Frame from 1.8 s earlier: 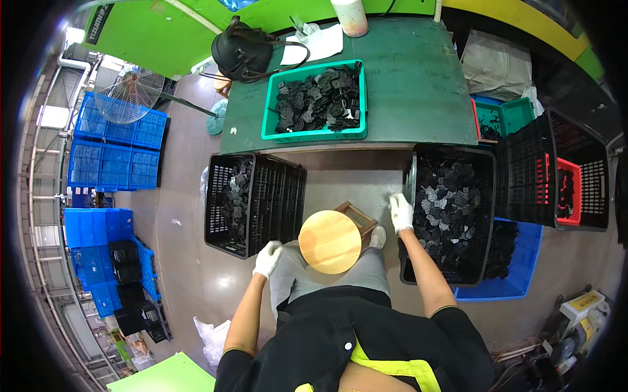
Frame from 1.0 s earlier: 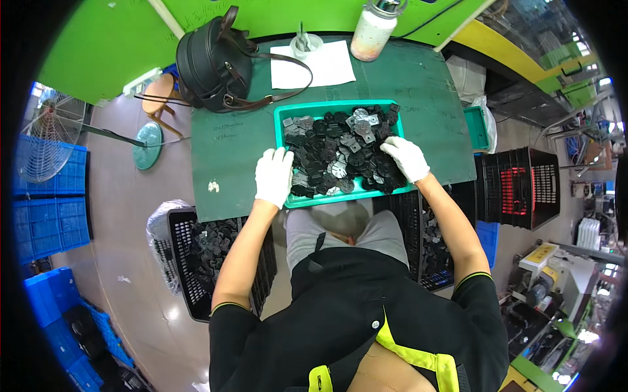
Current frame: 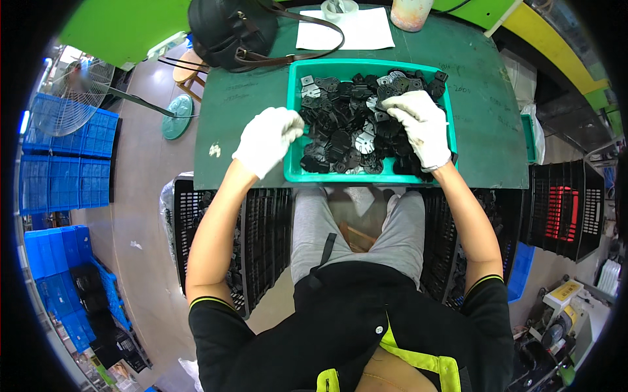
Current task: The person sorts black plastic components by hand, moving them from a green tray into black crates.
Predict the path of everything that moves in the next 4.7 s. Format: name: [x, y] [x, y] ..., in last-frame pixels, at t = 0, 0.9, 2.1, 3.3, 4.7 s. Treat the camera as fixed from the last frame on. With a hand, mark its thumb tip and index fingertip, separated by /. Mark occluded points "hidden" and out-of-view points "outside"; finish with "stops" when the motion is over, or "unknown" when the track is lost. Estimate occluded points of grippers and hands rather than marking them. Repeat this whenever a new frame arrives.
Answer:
green plastic tray: [369, 122] [404, 131] [357, 115] [360, 117] [361, 128]
left hand: [297, 132]/[296, 127] [400, 188]/[404, 171] [350, 163]/[346, 149] [340, 175]/[335, 162] [355, 197]/[344, 185]
right hand: [391, 114]/[388, 106] [397, 173]/[399, 159] [529, 289]/[534, 282] [464, 193]/[465, 180] [371, 163]/[367, 136]

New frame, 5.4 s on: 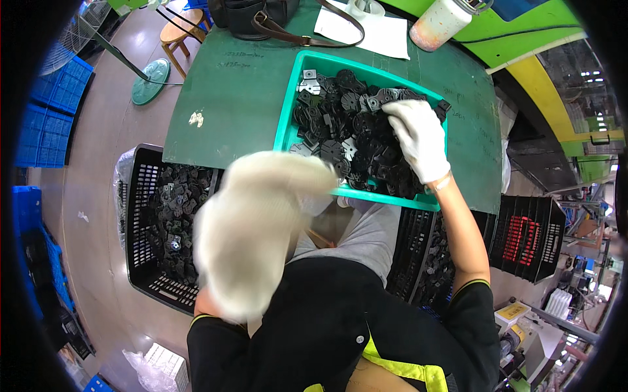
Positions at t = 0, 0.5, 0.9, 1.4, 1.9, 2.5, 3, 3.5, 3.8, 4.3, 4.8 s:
black plastic component: hidden [392, 103] [356, 191] [307, 201] [317, 199] [335, 209] [350, 215] [361, 216] [361, 215] [347, 217] [338, 211]
black plastic component: hidden hidden hidden hidden [367, 153] [354, 200] [362, 213] [452, 224] hidden hidden hidden
black plastic component: hidden hidden hidden hidden hidden hidden hidden hidden hidden [392, 177] [349, 200]
right hand: [389, 121]/[386, 110] [397, 112]/[403, 105] [365, 199]/[368, 180] [334, 148]/[345, 140] [377, 154]/[376, 144] [359, 218]/[363, 207] [369, 225]/[376, 215] [453, 233]/[446, 226] [454, 236]/[450, 231] [388, 175]/[402, 170] [394, 180]/[396, 168]

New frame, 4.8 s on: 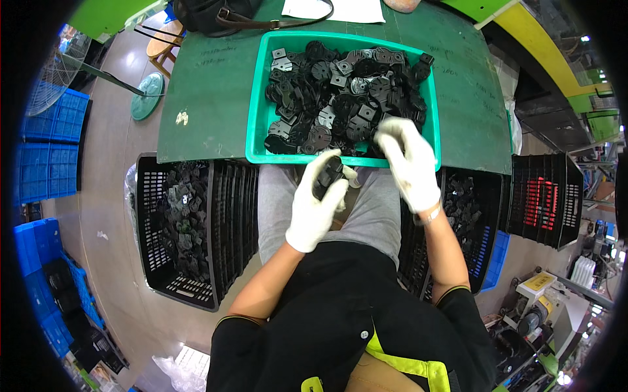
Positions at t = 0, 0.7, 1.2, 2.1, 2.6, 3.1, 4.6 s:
black plastic component: [323, 183] [323, 190] [327, 187] [337, 192] [340, 193] [322, 203] hidden
black plastic component: [333, 170] [326, 167] [329, 167] [339, 187] [342, 190] [324, 198] hidden
black plastic component: hidden hidden [358, 154] [370, 172] [459, 186] hidden hidden
left hand: [343, 185]/[335, 151] [321, 172]/[337, 152] [330, 172]/[341, 153] [362, 201]/[353, 169] [364, 203]/[356, 178] [307, 184]/[332, 178] [306, 165]/[327, 150]
right hand: [377, 142]/[379, 130] [387, 120]/[392, 111] [369, 169]/[368, 156] [374, 182]/[376, 174] [456, 191]/[454, 190] [465, 213]/[457, 210] [380, 102]/[392, 79]

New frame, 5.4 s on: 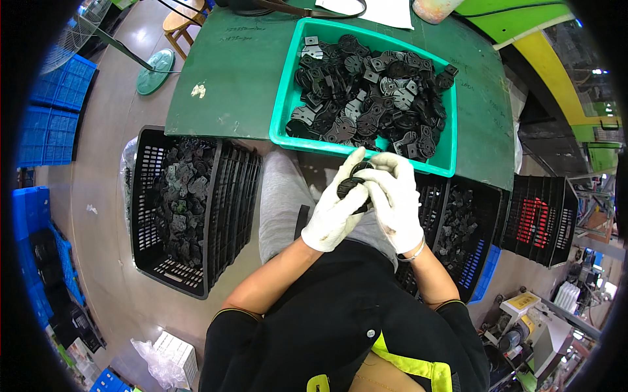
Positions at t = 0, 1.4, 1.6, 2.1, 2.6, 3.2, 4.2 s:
black plastic component: hidden hidden [432, 135] [410, 146] [374, 160] [379, 160] [271, 188]
black plastic component: [446, 77] [446, 77] [446, 77] [446, 77] [442, 80] [415, 152] [448, 207]
left hand: [363, 189]/[360, 151] [238, 168]/[223, 152] [280, 170]/[272, 150] [378, 163]/[378, 140] [366, 157]/[381, 149] [388, 183]/[389, 148] [276, 195]/[284, 183]
right hand: [369, 185]/[363, 173] [428, 142]/[423, 127] [433, 137]/[435, 128] [415, 154]/[419, 158] [450, 67]/[459, 66] [435, 167]/[434, 152] [453, 208]/[446, 207]

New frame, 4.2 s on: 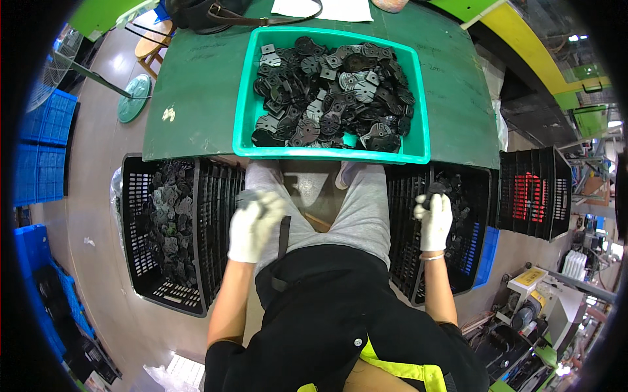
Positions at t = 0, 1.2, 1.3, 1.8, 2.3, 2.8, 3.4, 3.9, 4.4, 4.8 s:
black plastic component: hidden [351, 185] [348, 184] [340, 180] [331, 177] [324, 187] [374, 196] hidden hidden hidden
black plastic component: hidden hidden hidden [373, 86] [339, 172] [338, 184] [378, 193] hidden hidden hidden
black plastic component: hidden hidden hidden hidden hidden hidden hidden hidden [404, 113] [415, 121]
left hand: [252, 206]/[260, 193] [338, 176]/[358, 169] [343, 179]/[359, 168] unknown
right hand: [438, 195]/[431, 195] [370, 184]/[362, 170] [368, 175]/[357, 161] [380, 88]/[374, 80] [348, 182]/[344, 163] [341, 199]/[346, 176] [376, 204]/[382, 186] [450, 199]/[456, 198] [410, 121]/[407, 115] [420, 130]/[423, 122]

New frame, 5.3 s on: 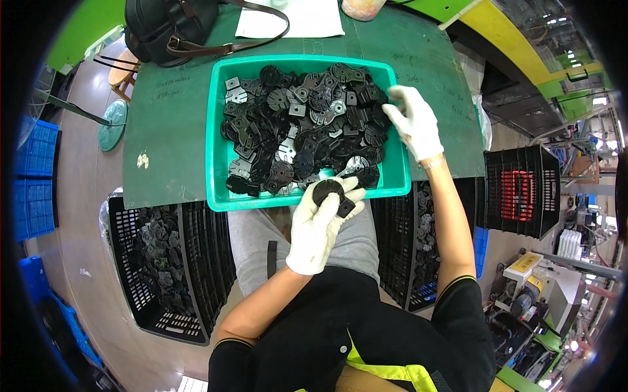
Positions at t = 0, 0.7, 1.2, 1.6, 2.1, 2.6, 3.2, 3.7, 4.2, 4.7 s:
black plastic component: [332, 197] [324, 196] [328, 228] [309, 245] hidden hidden hidden hidden hidden hidden
black plastic component: [389, 106] [330, 190] [332, 216] [413, 203] hidden hidden hidden hidden hidden hidden
black plastic component: hidden hidden hidden hidden hidden [369, 121] [294, 213] [291, 212] [297, 212] [299, 218]
black plastic component: hidden hidden hidden hidden hidden hidden hidden [377, 113] [305, 202] [305, 215]
left hand: [334, 194]/[337, 178] [321, 200]/[334, 170] [327, 233]/[331, 195] [305, 244]/[309, 219] [151, 252]/[144, 254] [233, 231]/[217, 209] [273, 212]/[281, 177] [249, 202]/[291, 170] [259, 206]/[298, 173] [259, 207]/[296, 180]
right hand: [385, 109]/[389, 96] [348, 218]/[339, 204] [345, 230]/[344, 208] [411, 218]/[423, 204] [437, 183]/[443, 176] [371, 128]/[369, 116] [392, 131]/[376, 114] [388, 121]/[381, 110] [309, 210]/[308, 194] [320, 220]/[317, 208]

